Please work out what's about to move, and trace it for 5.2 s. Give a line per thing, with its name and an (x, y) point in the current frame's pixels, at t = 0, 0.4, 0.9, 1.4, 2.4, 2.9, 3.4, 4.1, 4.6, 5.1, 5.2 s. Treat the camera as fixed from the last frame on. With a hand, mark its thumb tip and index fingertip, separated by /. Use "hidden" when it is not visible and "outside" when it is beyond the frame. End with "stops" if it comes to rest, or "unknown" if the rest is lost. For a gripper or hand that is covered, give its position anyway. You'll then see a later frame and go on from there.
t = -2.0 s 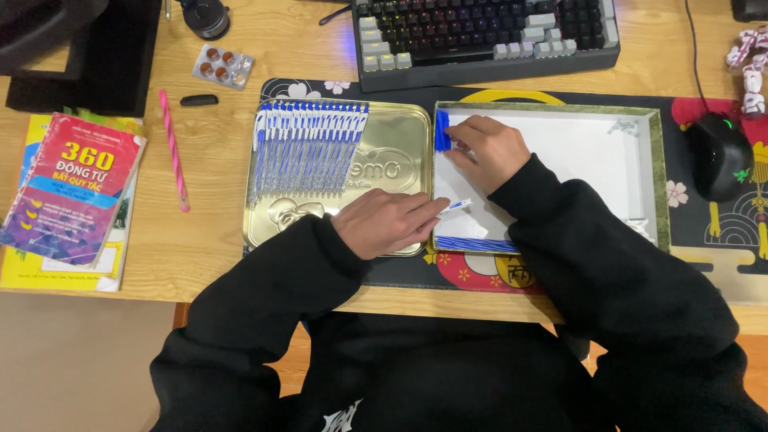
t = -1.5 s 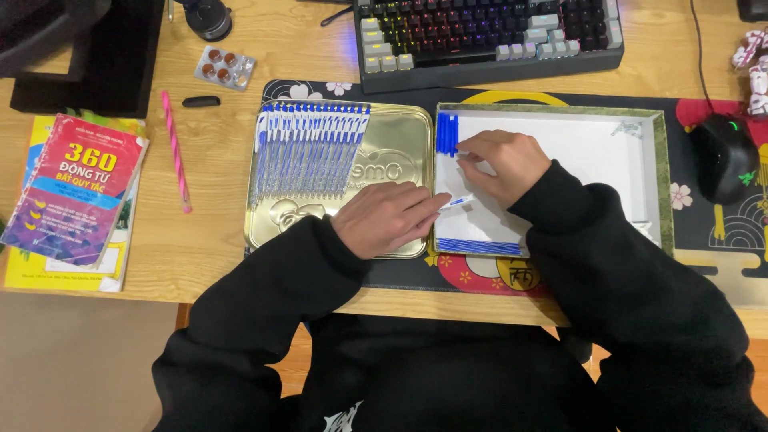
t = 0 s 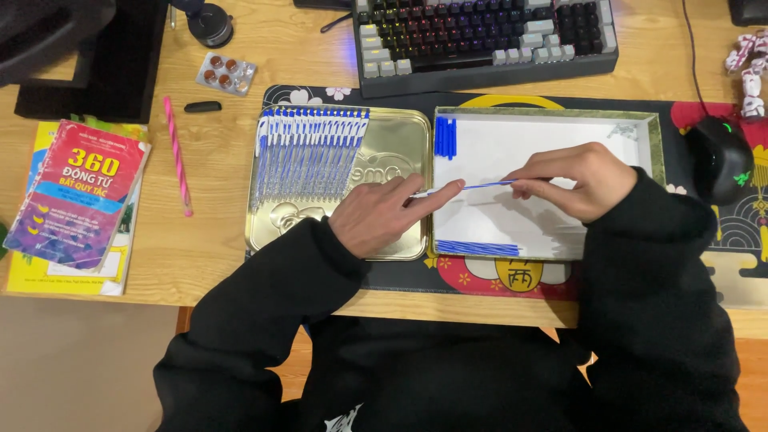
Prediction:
clear pen barrel with white clip: (418, 196) (416, 195) (414, 195) (414, 195) (416, 199) (418, 210) (425, 211) (421, 196) stops
thin blue ink refill: (482, 185) (505, 176) (493, 222) (478, 250) (479, 242) stops
left hand: (397, 192)/(457, 182) (391, 193)/(453, 181) (408, 193)/(454, 181) (412, 199)/(453, 183) (418, 206)/(458, 188) (421, 210)/(457, 199) (431, 201)/(446, 204) (419, 188)/(444, 188) stops
right hand: (520, 188)/(505, 181) (552, 186)/(537, 181) (488, 233)/(476, 211) (491, 266)/(463, 249) (477, 235)/(459, 222) (459, 211)/(451, 205) (457, 217)/(449, 211) (481, 193)/(472, 183) (444, 238)/(439, 224) (442, 235)/(444, 225) (443, 234)/(445, 225)

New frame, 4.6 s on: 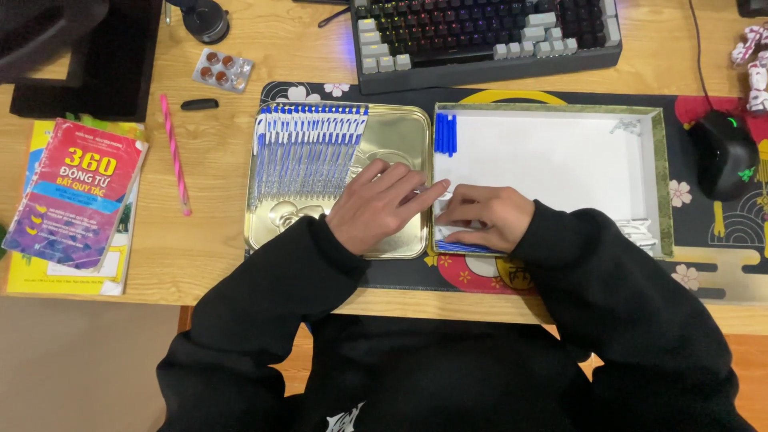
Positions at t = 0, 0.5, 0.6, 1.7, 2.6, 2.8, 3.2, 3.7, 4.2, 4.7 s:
small metal spring: hidden hidden hidden (448, 210) (573, 143) (614, 137) (622, 144) (633, 154) (633, 154) (628, 148)
right hand: (444, 236)/(439, 222) (442, 233)/(444, 223) (443, 233)/(446, 222) (449, 220)/(453, 213) (581, 147)/(588, 144) (611, 137)/(629, 138) (649, 112)/(662, 121) (533, 186)/(526, 172) (470, 250)/(460, 242) (574, 180)/(566, 170)

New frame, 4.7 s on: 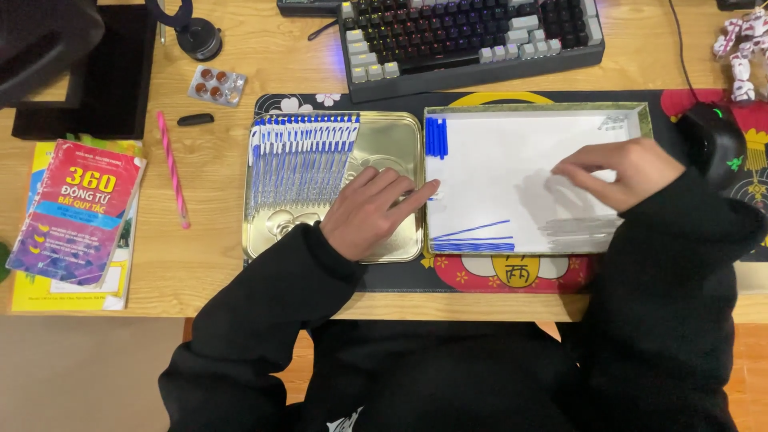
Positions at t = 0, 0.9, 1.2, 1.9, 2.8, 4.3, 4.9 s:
clear pen barrel with white clip: (408, 192) (409, 192) (410, 200) (452, 224) (592, 201) hidden hidden
thin blue ink refill: (470, 229) (470, 229) (470, 229) (470, 229) (470, 229) (463, 247) (464, 247)
left hand: (399, 187)/(433, 180) (400, 187)/(432, 182) (398, 192)/(435, 185) (441, 234)/(466, 207) (420, 226)/(441, 211) (403, 192)/(416, 175) (366, 163)/(365, 147)
right hand: (562, 177)/(554, 168) (612, 137)/(620, 135) (590, 141)/(589, 130) (478, 220)/(468, 217) (614, 197)/(613, 192) (467, 248)/(453, 242) (462, 252)/(447, 251)

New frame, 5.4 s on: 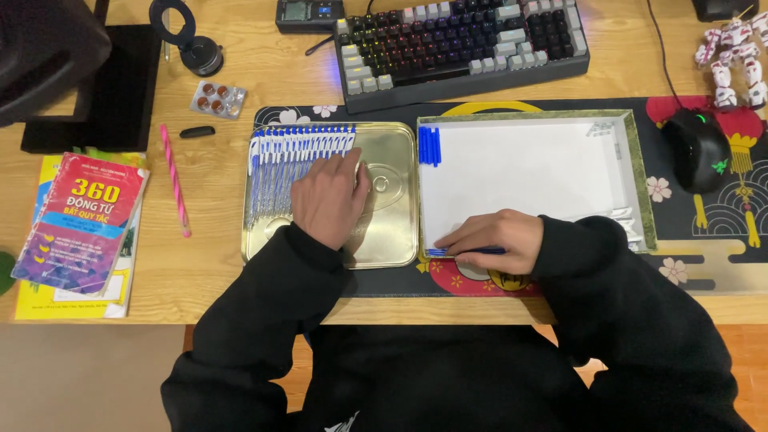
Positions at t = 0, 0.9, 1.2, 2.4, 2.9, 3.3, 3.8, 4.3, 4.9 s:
clear pen with white clip: (346, 160) (347, 159) (348, 159) (388, 185) (391, 189) (393, 186) (404, 189) (406, 189) (423, 203)
blue pen plunger: hidden hidden hidden (412, 156) (416, 159) (417, 157) (432, 155) (431, 155) (454, 181)
left hand: (361, 168)/(358, 154) (353, 171)/(345, 158) (353, 175)/(345, 171) (387, 192)/(376, 190) (397, 193)/(396, 176) (398, 192)/(399, 176) (408, 192)/(413, 170) (404, 194)/(413, 175) (416, 209)/(430, 189)

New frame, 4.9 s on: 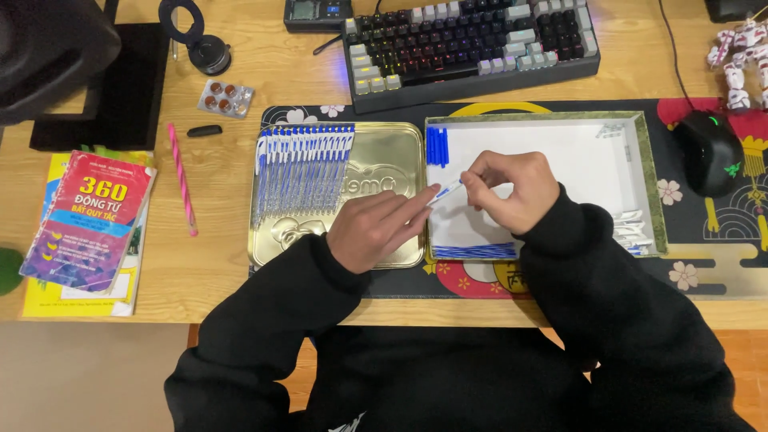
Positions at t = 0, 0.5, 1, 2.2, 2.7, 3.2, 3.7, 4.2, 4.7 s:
clear pen with white clip: (430, 203) (429, 209) (417, 198) (417, 205) (419, 206) (422, 211) (419, 212) (412, 197) (405, 188)
blue pen plunger: (462, 181) (475, 187) (514, 134) (434, 144) (434, 144) (431, 140) stops
left hand: (423, 210)/(438, 190) (425, 216)/(443, 193) (417, 213)/(425, 184) (420, 210)/(432, 188) (422, 210)/(434, 189) (423, 214)/(437, 196) (421, 213)/(435, 195) (412, 201)/(425, 179) (406, 195)/(414, 169)
right hand: (468, 173)/(472, 194) (479, 160)/(499, 196) (535, 110)/(529, 145) (439, 162)/(436, 141) (437, 161)/(436, 135) (431, 156)/(434, 135) (436, 161)/(439, 135) (452, 179)/(449, 165) (420, 244)/(414, 223)

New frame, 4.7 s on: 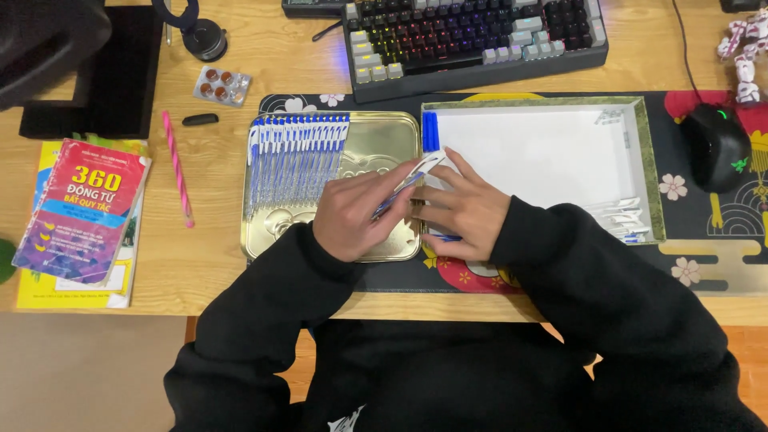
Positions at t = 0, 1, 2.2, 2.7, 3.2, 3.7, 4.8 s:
right hand: (422, 239)/(416, 218) (415, 244)/(412, 218) (409, 254)/(421, 247) (409, 255)/(417, 251) (412, 252)/(418, 249) (418, 250)/(428, 245) (412, 256)/(423, 242)

